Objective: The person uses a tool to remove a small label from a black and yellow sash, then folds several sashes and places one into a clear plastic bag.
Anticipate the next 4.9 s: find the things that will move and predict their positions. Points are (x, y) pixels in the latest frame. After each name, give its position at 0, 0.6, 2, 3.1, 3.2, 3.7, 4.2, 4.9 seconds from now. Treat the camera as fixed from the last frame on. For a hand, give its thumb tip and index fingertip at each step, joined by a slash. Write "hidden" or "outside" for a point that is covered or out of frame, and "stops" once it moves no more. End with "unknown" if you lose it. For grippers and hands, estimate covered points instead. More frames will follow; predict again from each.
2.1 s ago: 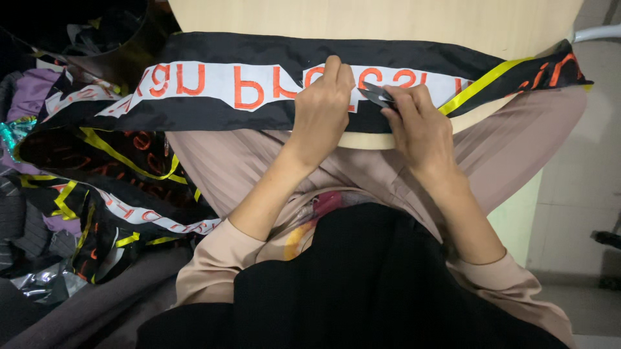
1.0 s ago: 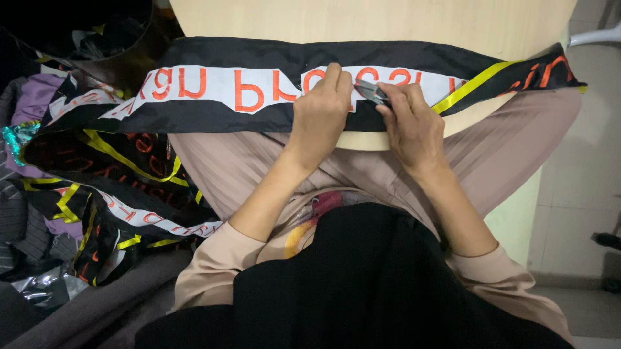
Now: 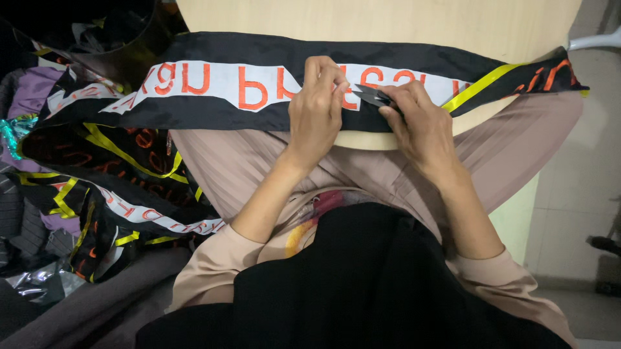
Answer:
black and yellow sash: (264, 85) (259, 84) (235, 46) (242, 40) (246, 33) (224, 46) (226, 44) (219, 45)
black thread snips: (375, 96) (363, 93) (500, 87) (620, 65) (590, 64) (449, 59) (429, 82) (414, 72)
left hand: (342, 79)/(342, 83) (327, 76)/(331, 79) (336, 114)/(364, 88) (279, 111)/(299, 76) (327, 109)/(350, 76) (333, 84)/(332, 102) (369, 61)/(373, 82) (379, 69)/(372, 73)
right hand: (384, 108)/(383, 90) (374, 102)/(372, 85) (480, 92)/(504, 70) (580, 70)/(568, 78) (559, 67)/(534, 73) (433, 71)/(443, 38) (413, 85)/(420, 64) (399, 79)/(404, 58)

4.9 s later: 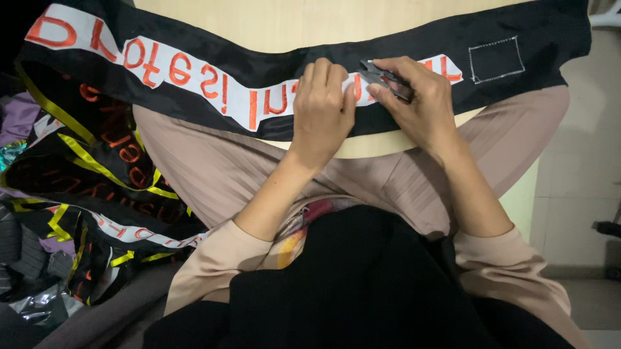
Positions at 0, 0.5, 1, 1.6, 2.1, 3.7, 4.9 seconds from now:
black and yellow sash: (180, 70) (179, 69) (177, 69) (180, 70) (180, 70) (200, 82) (234, 157)
black thread snips: (385, 80) (370, 95) (367, 103) (364, 104) (363, 104) (395, 107) (397, 123)
left hand: (349, 79)/(343, 84) (341, 73)/(341, 80) (328, 91)/(328, 95) (334, 103)/(332, 109) (333, 95)/(327, 105) unknown
right hand: (371, 88)/(374, 66) (358, 105)/(358, 88) (357, 112)/(357, 91) (353, 112)/(353, 90) (354, 109)/(353, 93) (376, 119)/(377, 92) (385, 128)/(391, 106)

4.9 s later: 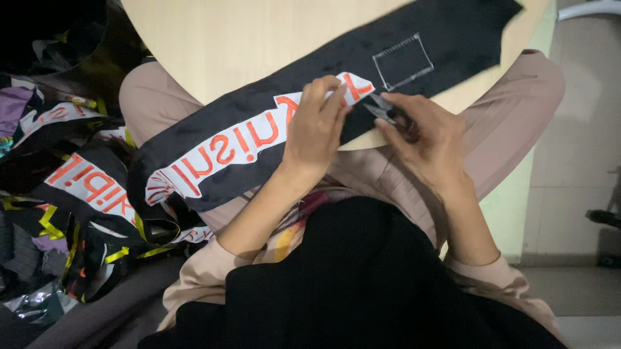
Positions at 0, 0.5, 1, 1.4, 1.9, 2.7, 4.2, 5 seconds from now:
black and yellow sash: (225, 150) (222, 151) (221, 151) (221, 153) (220, 166) (222, 185) (230, 138) (226, 141)
black thread snips: (390, 113) (371, 91) (378, 92) (380, 93) (380, 99) (372, 100) (363, 71) (359, 85)
left hand: (352, 105)/(347, 91) (342, 94)/(333, 84) (343, 88)/(338, 98) (347, 90)/(337, 98) (344, 91)/(339, 96) (345, 93)/(338, 104) (341, 44)/(345, 50) (319, 35)/(325, 39)
right hand: (378, 118)/(384, 96) (362, 101)/(359, 79) (367, 102)/(364, 79) (369, 106)/(369, 81) (371, 109)/(369, 88) (359, 106)/(356, 90) (349, 77)/(352, 57) (344, 92)/(344, 73)

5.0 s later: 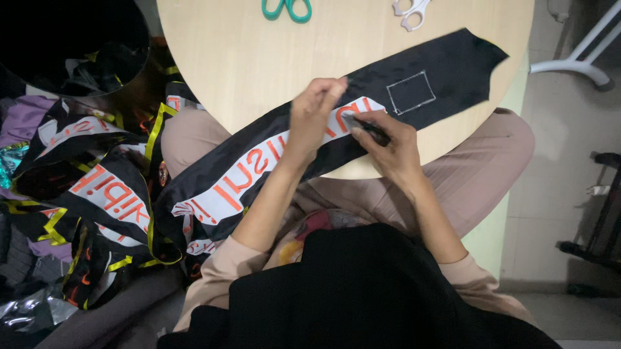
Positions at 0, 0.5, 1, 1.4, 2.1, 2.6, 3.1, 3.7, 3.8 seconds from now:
black and yellow sash: (250, 167) (277, 159) (277, 159) (272, 164) (274, 165) (273, 164) (272, 167) (277, 167) (279, 167)
black thread snips: (367, 128) (367, 127) (439, 119) (433, 122) (434, 122) (433, 123) (425, 116) (408, 110) (413, 107)
left hand: (337, 86)/(341, 89) (104, 55)/(58, 12) (403, 109)/(400, 106) (402, 108)/(393, 111) (402, 110)/(399, 110) (405, 107)/(393, 112) (396, 98)/(395, 105) (121, 55)/(82, 26) (172, 81)/(126, 40)
right hand: (354, 132)/(355, 117) (357, 131)/(359, 116) (422, 124)/(432, 105) (415, 127)/(422, 112) (416, 128)/(421, 112) (414, 129)/(420, 113) (409, 117)/(410, 109) (400, 116)/(406, 97) (405, 111)/(412, 91)

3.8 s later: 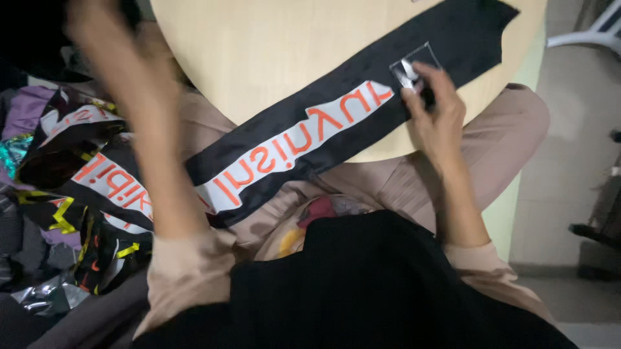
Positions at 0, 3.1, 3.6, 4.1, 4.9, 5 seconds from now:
black and yellow sash: (277, 150) (440, 54) (375, 92) (411, 76) (415, 111) (415, 113)
black thread snips: (415, 81) (364, 9) stops
left hand: (165, 63)/(113, 19) (430, 90)/(414, 62) (293, 142)/(293, 80) (263, 144)/(262, 111) (232, 124)/(234, 118) (222, 112)/(214, 97)

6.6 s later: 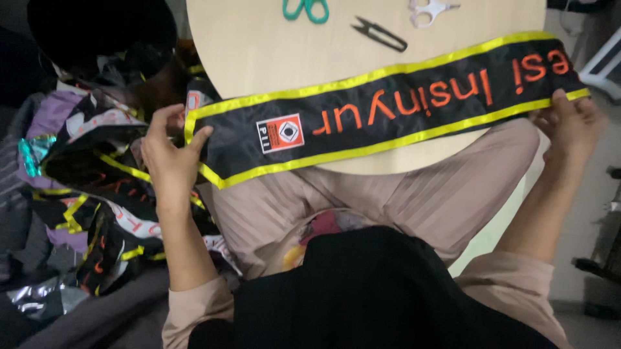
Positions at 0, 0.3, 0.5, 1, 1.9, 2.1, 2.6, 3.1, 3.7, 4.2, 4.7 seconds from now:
black and yellow sash: (388, 109) (383, 104) (375, 97) (363, 90) (355, 74) (357, 83) (357, 81) (350, 79) (354, 84) (349, 84) (347, 85)
black thread snips: (380, 35) (380, 35) (380, 35) (368, 29) outside outside outside hidden hidden hidden hidden
green-handled scissors: (307, 8) (307, 8) (307, 8) (307, 8) (307, 8) (292, 0) outside hidden hidden hidden hidden
small white scissors: (431, 11) (431, 11) (431, 11) (431, 11) outside outside hidden hidden hidden hidden hidden
left hand: (209, 131)/(183, 108) (204, 107)/(195, 105) (197, 84)/(197, 78) (203, 95)/(204, 84) (185, 93)/(187, 87) (174, 106)/(179, 113) (193, 129)/(181, 133) (173, 121)/(166, 109) (181, 129)/(172, 126) (162, 122)/(145, 115) (164, 122)/(162, 114)
right hand: (558, 92)/(563, 105) (494, 90)/(530, 70) (409, 111)/(423, 77) (372, 57)/(367, 29) outside (304, 25)/(291, 1) outside unknown

